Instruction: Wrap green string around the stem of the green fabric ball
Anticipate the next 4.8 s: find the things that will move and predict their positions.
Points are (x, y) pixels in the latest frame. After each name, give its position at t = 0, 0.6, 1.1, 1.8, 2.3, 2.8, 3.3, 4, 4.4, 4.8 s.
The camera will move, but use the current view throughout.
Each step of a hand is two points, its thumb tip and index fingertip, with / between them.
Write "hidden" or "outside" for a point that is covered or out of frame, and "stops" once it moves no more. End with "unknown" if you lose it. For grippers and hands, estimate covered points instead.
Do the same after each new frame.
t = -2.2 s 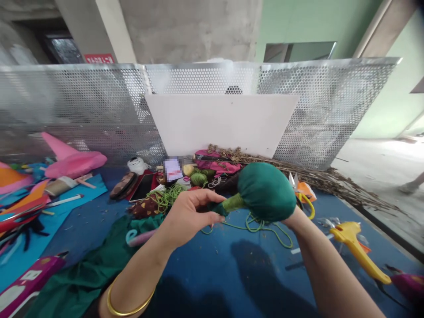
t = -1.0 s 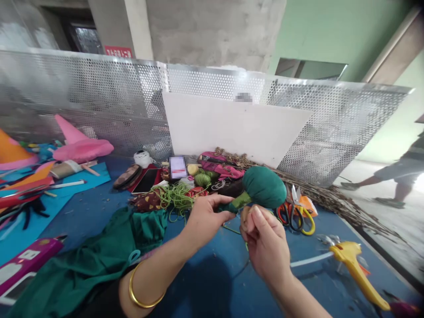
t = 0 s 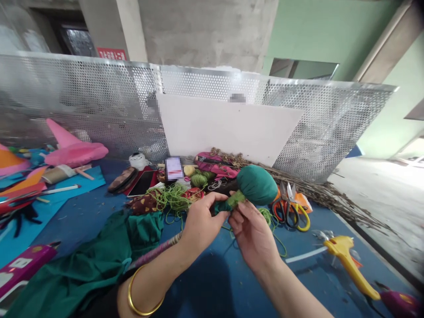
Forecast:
green fabric ball on a stick: (253, 187) (257, 191) (255, 192) (254, 192) (253, 191) (253, 191) (253, 191) (247, 181) (250, 182) (249, 185)
green string: (236, 228) (239, 233) (238, 235) (238, 235) (238, 235) (239, 235) (239, 233) (232, 226) (228, 223) (225, 221)
left hand: (225, 214)/(229, 200) (232, 203)/(234, 204) (232, 215)/(232, 216) (223, 221)/(229, 224) (226, 227)/(231, 221) (234, 219)/(232, 219) (228, 223)/(229, 224) (229, 206)/(229, 206) (230, 207)/(226, 211) (229, 209)/(228, 202)
right hand: (241, 203)/(241, 204) (238, 202)/(237, 208) (236, 204)/(234, 208) (234, 204)/(232, 206) (235, 204)/(235, 211) (235, 204)/(234, 212) (235, 203)/(232, 207) (252, 198)/(243, 209) (234, 224)/(236, 246) (224, 232)/(226, 254)

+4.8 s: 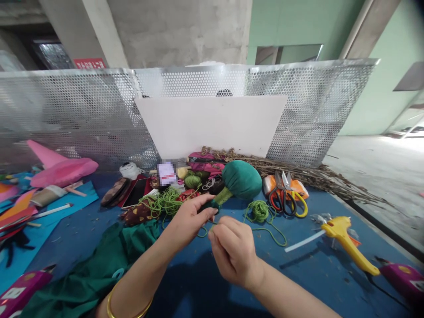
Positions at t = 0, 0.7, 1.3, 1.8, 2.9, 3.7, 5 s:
green fabric ball on a stick: (238, 181) (233, 182) (238, 190) (248, 213) (251, 218) (234, 180) (211, 162)
green string: (214, 223) (208, 225) (203, 228) (229, 226) (243, 229) hidden (201, 204)
left hand: (220, 209)/(220, 201) (216, 208)/(217, 201) (206, 210)/(207, 203) (215, 227)/(218, 222) (224, 219)/(227, 223) (202, 206)/(202, 197) (190, 199)/(195, 193)
right hand: (214, 234)/(218, 257) (211, 245)/(209, 261) (208, 243)/(201, 252) (230, 211)/(225, 223) (233, 201)/(229, 213) unknown

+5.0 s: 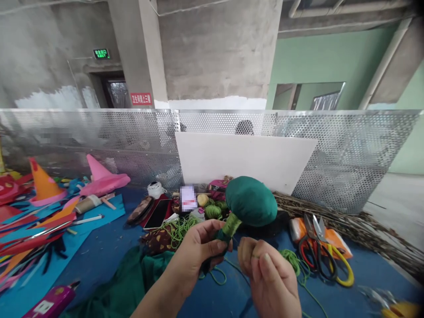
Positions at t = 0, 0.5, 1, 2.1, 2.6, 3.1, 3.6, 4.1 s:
green fabric ball on a stick: (248, 204) (249, 204) (255, 215) (261, 259) (256, 256) (261, 251) (270, 217) (240, 205)
green string: (241, 254) (240, 250) (237, 258) (268, 286) (268, 286) (261, 233) (254, 268) (228, 231)
left hand: (230, 245)/(229, 234) (232, 245)/(230, 236) (228, 245)/(230, 233) (244, 263)/(249, 265) (244, 260)/(245, 263) (217, 245)/(232, 245) (225, 239)/(232, 230) (212, 227)/(217, 218)
right hand: (265, 255)/(262, 284) (261, 283)/(253, 304) (243, 278)/(243, 296) (251, 237)/(257, 247) (247, 237)/(251, 244) (276, 224)/(278, 233) (246, 222)/(233, 227) (234, 245)/(229, 251)

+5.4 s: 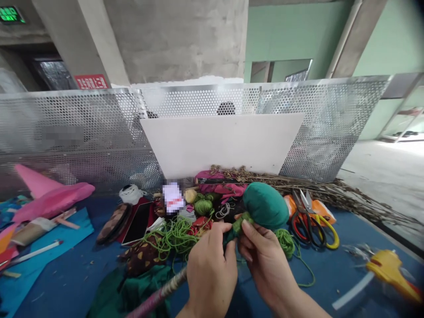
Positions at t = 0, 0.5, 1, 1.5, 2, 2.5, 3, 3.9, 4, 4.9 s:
green fabric ball on a stick: (262, 208) (258, 204) (255, 205) (252, 207) (253, 206) (251, 207) (256, 204) (256, 197) (256, 199) (268, 227)
green string: (241, 258) (240, 256) (242, 261) (243, 260) (247, 261) (243, 260) (246, 259) (240, 239) (237, 240) (250, 240)
left hand: (224, 241)/(229, 230) (219, 225)/(224, 224) (237, 239)/(238, 232) (228, 245)/(236, 224) (240, 248)/(239, 233) (236, 240)/(239, 235) (235, 237)/(236, 241) (225, 233)/(228, 223) (223, 233)/(225, 220) (233, 250)/(240, 238)
right hand: (242, 223)/(242, 229) (239, 222)/(247, 237) (235, 225)/(240, 235) (233, 227)/(244, 244) (235, 227)/(242, 238) (233, 227)/(236, 237) (239, 222)/(250, 238) (245, 247)/(239, 263) (242, 251)/(237, 267) (252, 225)/(240, 231)

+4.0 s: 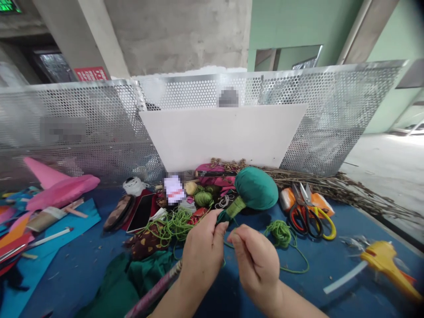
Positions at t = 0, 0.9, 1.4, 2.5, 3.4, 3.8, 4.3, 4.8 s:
green fabric ball on a stick: (253, 191) (264, 217) (273, 230) (245, 185) (237, 181) (234, 178) (241, 182) (243, 184)
green string: (232, 228) (245, 228) (263, 250) (244, 212) (249, 215) (242, 221) (245, 218) (237, 218)
left hand: (220, 222)/(222, 211) (230, 238)/(237, 227) (234, 242)/(244, 235) (220, 225)/(220, 219) (224, 217)/(223, 220) (232, 222)/(229, 221) (237, 228)/(235, 222) (234, 230)/(237, 225)
right hand: (236, 238)/(231, 253) (246, 214)/(236, 220) (246, 210)/(240, 217) (256, 198)/(258, 206) (267, 213)/(256, 241) (258, 214)/(257, 245) (255, 206)/(255, 228) (238, 225)/(231, 227)

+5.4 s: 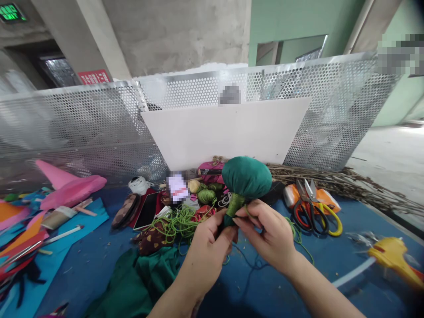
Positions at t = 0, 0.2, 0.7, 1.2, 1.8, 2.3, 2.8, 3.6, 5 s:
green fabric ball on a stick: (245, 180) (240, 178) (240, 177) (243, 190) (272, 249) (286, 266) (255, 223) (242, 181) (251, 188)
green string: (240, 216) (243, 215) (243, 219) (224, 226) (246, 232) (247, 237) (254, 221) (232, 233) (246, 247)
left hand: (242, 224)/(241, 220) (238, 223)/(236, 212) (233, 221)/(227, 210) (220, 220)/(221, 206) (232, 251)/(237, 250) (229, 261)/(240, 240) (213, 235)/(223, 227) (224, 224)/(220, 217) (241, 227)/(236, 223)
right hand: (239, 219)/(239, 221) (260, 209)/(253, 232) (252, 227)/(247, 241) (225, 264)/(220, 276) (244, 218)/(238, 225) (242, 218)/(241, 231) (269, 226)/(281, 240) (228, 229)/(226, 241) (237, 209)/(239, 211)

